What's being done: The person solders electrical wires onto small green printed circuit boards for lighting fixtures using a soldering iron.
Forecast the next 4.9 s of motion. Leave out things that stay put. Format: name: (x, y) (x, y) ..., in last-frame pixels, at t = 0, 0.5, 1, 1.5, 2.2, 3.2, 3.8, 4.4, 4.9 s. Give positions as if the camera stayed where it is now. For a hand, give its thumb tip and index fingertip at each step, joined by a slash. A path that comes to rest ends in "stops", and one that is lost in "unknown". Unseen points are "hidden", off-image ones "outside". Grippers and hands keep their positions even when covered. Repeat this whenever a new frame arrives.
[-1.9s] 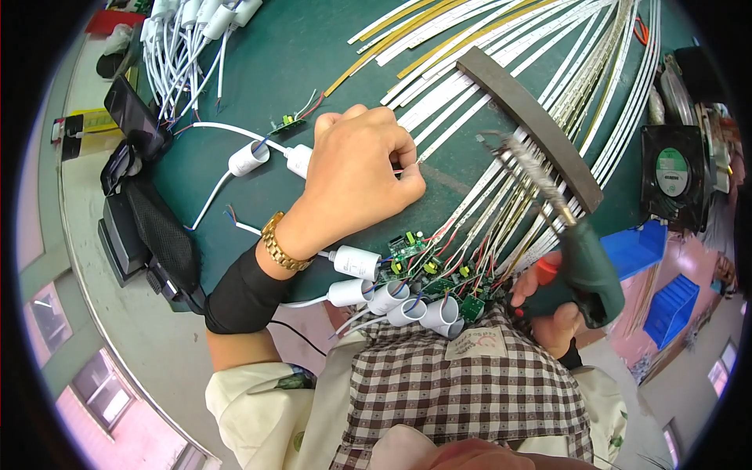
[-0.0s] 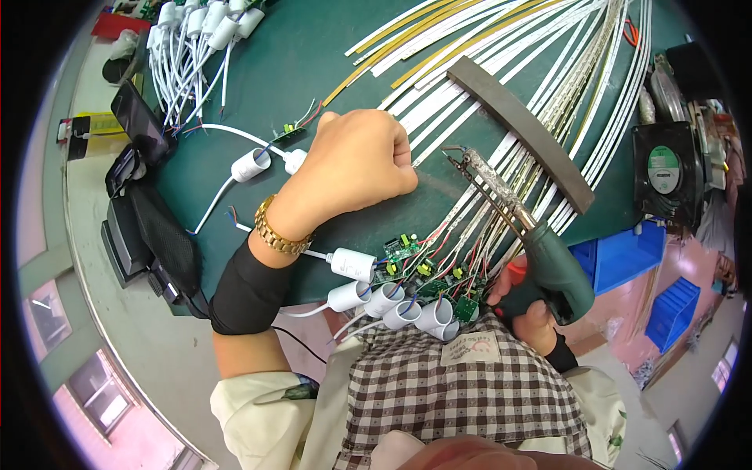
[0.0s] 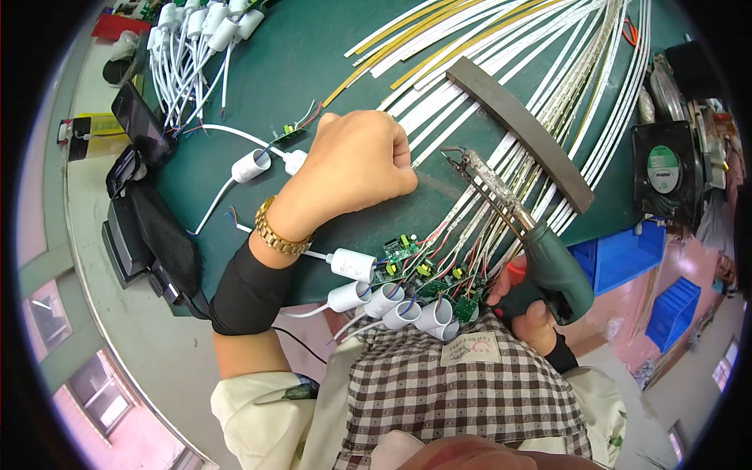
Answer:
green soldering gun: (544, 249) (545, 243) (547, 233) (538, 231) (543, 227) (505, 248) (495, 246) (544, 234) (550, 227)
white cap with cable and circuit board: (295, 162) (294, 163) (295, 162) (309, 189) (355, 237) stops
white cap with cable and circuit board: (250, 166) (250, 166) (250, 166) (250, 166) (260, 150) (283, 196) stops
left hand: (394, 172)/(384, 167) (393, 170)/(384, 168) (397, 165)/(387, 166) (383, 209)/(396, 183) (333, 126)/(327, 129) (382, 177)/(381, 169) stops
right hand: (538, 315)/(508, 255) (547, 304)/(508, 249) (549, 290)/(513, 240) (537, 294)/(506, 239) (541, 292)/(512, 237) (490, 315)/(486, 284) (486, 315)/(486, 301) (532, 305)/(512, 247) (551, 300)/(514, 238)

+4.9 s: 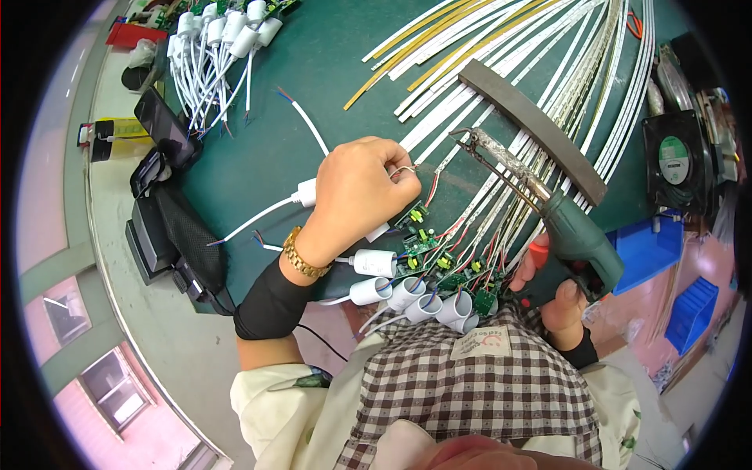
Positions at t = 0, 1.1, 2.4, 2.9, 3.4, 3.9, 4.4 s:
green soldering gun: (564, 220) (552, 222) (529, 246) (562, 252) (560, 237) (553, 232) (548, 234)
right hand: (567, 291)/(531, 233) (552, 291)/(525, 233) (514, 317)/(514, 263) (533, 320)/(529, 261) (542, 300)/(536, 245) (533, 297)/(531, 243) (520, 284)/(521, 266)

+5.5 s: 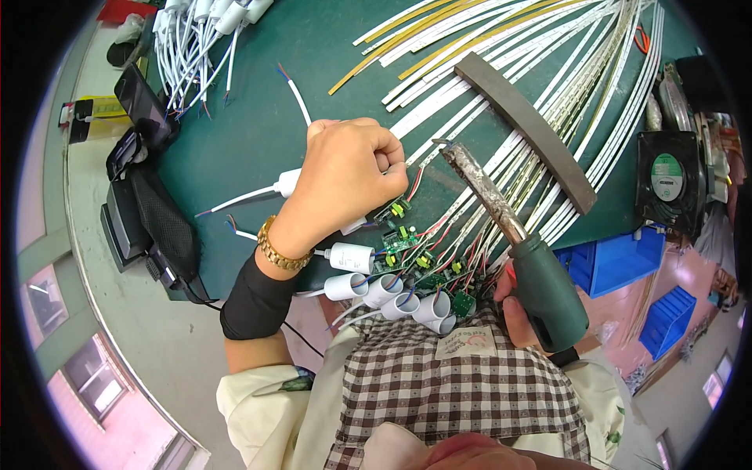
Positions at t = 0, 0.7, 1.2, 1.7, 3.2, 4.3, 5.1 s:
green soldering gun: (536, 261) (513, 257) (558, 248) (565, 243) (553, 235) (578, 234) (575, 235)
white cap with cable and circuit board: (289, 183) (287, 183) (285, 183) (286, 182) (307, 216) (307, 237) (307, 237)
white cap with cable and circuit board: hidden hidden hidden hidden hidden (250, 68) (261, 164)
left hand: (392, 169)/(388, 170) (397, 169)/(390, 171) (396, 170)/(389, 173) (391, 170)/(386, 173) (370, 186)/(371, 175) (273, 79)/(277, 58) (359, 155)/(364, 141)
right hand: (495, 302)/(500, 275) (488, 303)/(488, 282) (516, 293)/(521, 249) (533, 289)/(529, 246) (521, 281)/(520, 237) (547, 267)/(546, 233) (541, 285)/(538, 244)

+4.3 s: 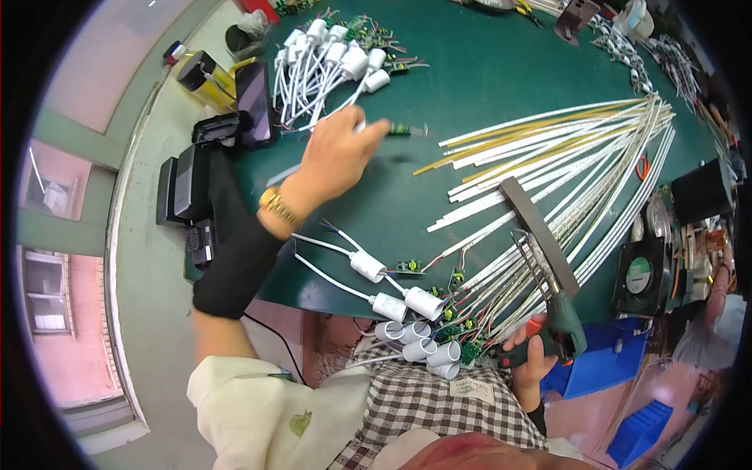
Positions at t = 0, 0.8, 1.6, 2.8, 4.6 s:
green soldering gun: (560, 314) (558, 311) (536, 297) (506, 307) (541, 292)
white cap with cable and circuit board: (358, 128) (340, 205) (342, 212) (345, 210) hidden
left hand: (371, 146)/(381, 131) (415, 226)/(421, 218) (409, 234)/(411, 230) (413, 238)/(414, 235) unknown
right hand: (534, 337)/(536, 314) (530, 346)/(529, 320) (508, 339)/(505, 310) (487, 343)/(490, 311) (514, 332)/(512, 306)

